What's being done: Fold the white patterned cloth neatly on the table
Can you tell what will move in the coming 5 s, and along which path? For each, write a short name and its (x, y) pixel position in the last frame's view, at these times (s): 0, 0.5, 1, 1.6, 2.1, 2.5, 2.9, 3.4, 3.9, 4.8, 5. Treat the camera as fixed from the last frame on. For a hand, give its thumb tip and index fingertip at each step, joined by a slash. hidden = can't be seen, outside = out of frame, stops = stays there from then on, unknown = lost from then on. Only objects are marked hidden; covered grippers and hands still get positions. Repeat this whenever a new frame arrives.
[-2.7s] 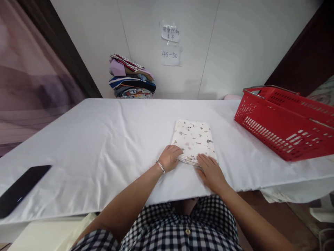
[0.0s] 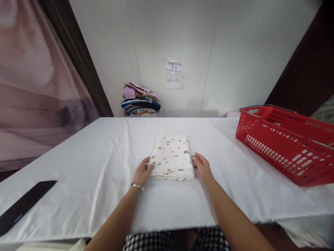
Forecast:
left hand: (155, 162)/(150, 157) (156, 173)/(153, 162) (159, 174)/(156, 163) (159, 179)/(156, 164) (150, 177)/(153, 170) (151, 176)/(154, 170) (150, 176)/(154, 172) (151, 176)/(152, 172) (155, 180)/(158, 169) (157, 174)/(159, 173) (157, 174)/(158, 174)
right hand: (195, 157)/(194, 153) (181, 173)/(178, 172) (180, 172)/(177, 174) (181, 177)/(177, 172) (180, 177)/(178, 173) (171, 177)/(169, 173) (180, 177)/(178, 173) (190, 177)/(187, 172) (187, 179)/(185, 174) (169, 174)/(165, 174) (169, 175)/(165, 176)

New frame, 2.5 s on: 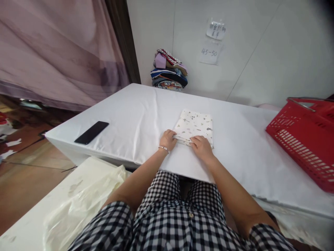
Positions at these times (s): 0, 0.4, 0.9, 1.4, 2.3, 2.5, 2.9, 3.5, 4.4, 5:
folded white patterned cloth: (194, 127) (193, 128) (193, 128) (194, 127) (195, 127) (195, 126) (194, 127) (193, 127) (181, 127) (183, 128)
left hand: (174, 139)/(177, 135) (172, 138)/(177, 136) (174, 138)/(174, 135) (177, 141)/(181, 134) (180, 138)/(181, 137) (180, 137)/(180, 138) (181, 142)/(181, 139) (177, 135)/(175, 130) (184, 147)/(183, 143) (181, 146)/(179, 148)
right hand: (192, 143)/(190, 140) (199, 145)/(197, 143) (207, 148)/(205, 144) (205, 148)/(203, 144) (189, 140)/(186, 140) (190, 141)/(186, 141) (190, 142)/(187, 142) (209, 143)/(207, 140) (208, 127)/(208, 125) (209, 129)/(207, 127)

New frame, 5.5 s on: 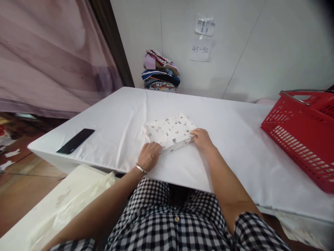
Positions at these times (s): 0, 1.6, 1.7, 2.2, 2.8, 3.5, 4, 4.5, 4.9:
left hand: (157, 150)/(161, 148) (154, 138)/(160, 136) (150, 136)/(156, 133) (160, 141)/(162, 138) (161, 152)/(162, 144) (152, 153)/(161, 145) (161, 153)/(163, 144) (154, 141)/(154, 137) (158, 142)/(154, 135)
right hand: (195, 137)/(188, 135) (178, 146)/(178, 150) (182, 140)/(181, 143) (192, 136)/(192, 133) (186, 147)/(183, 133) (192, 148)/(186, 138) (183, 147)/(180, 133) (176, 143)/(178, 135) (190, 136)/(187, 132)

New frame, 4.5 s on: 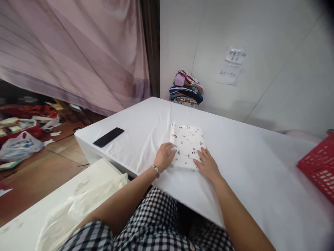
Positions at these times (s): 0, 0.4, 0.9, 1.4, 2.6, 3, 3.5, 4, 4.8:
folded white patterned cloth: (188, 145) (190, 147) (213, 152) (214, 146) stops
left hand: (175, 152)/(175, 148) (178, 154)/(175, 147) (187, 153)/(192, 145) (198, 164)/(200, 157) (196, 153)/(198, 154) (197, 154)/(200, 154) (195, 157)/(200, 155) (193, 158)/(198, 156) (197, 159)/(200, 156)
right hand: (196, 160)/(198, 151) (211, 156)/(207, 150) (206, 163)/(204, 153) (232, 161)/(225, 151) (205, 163)/(201, 160) (204, 158)/(201, 160) (206, 160)/(202, 159) (212, 160)/(206, 158) (208, 160)/(203, 158)

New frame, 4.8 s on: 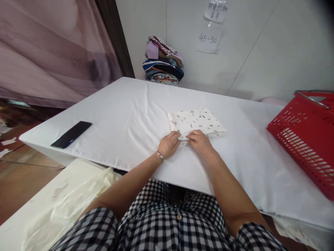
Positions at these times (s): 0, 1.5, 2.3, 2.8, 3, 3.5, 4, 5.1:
left hand: (178, 141)/(181, 137) (169, 129)/(174, 125) (170, 126)/(174, 127) (174, 130)/(176, 130) (175, 129)/(175, 130) (175, 130)/(176, 130) (176, 134)/(175, 131) (171, 126)/(171, 122)
right hand: (190, 140)/(185, 138) (181, 147)/(185, 146) (188, 144)/(186, 146) (187, 143)/(188, 146) (184, 148)/(186, 146) (188, 143)/(189, 145) (186, 148)/(186, 147) (185, 149)/(186, 148)

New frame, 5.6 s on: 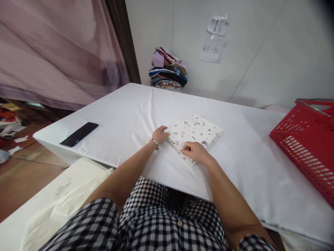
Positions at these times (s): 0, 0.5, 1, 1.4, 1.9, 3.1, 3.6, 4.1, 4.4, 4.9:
left hand: (168, 133)/(168, 128) (167, 136)/(167, 130) (167, 137)/(167, 132) (166, 139)/(167, 133) (170, 142)/(167, 134) (168, 143)/(171, 141) (171, 145)/(174, 140) (173, 144)/(174, 142) (172, 144)/(174, 142) (170, 144)/(172, 142)
right hand: (183, 152)/(185, 153) (189, 145)/(191, 148) (198, 138)/(196, 137) (203, 138)/(209, 131) (203, 135)/(203, 130) (195, 156)/(192, 153) (192, 157)/(192, 152) (193, 154)/(191, 151) (192, 154)/(190, 152) (195, 158)/(192, 153)

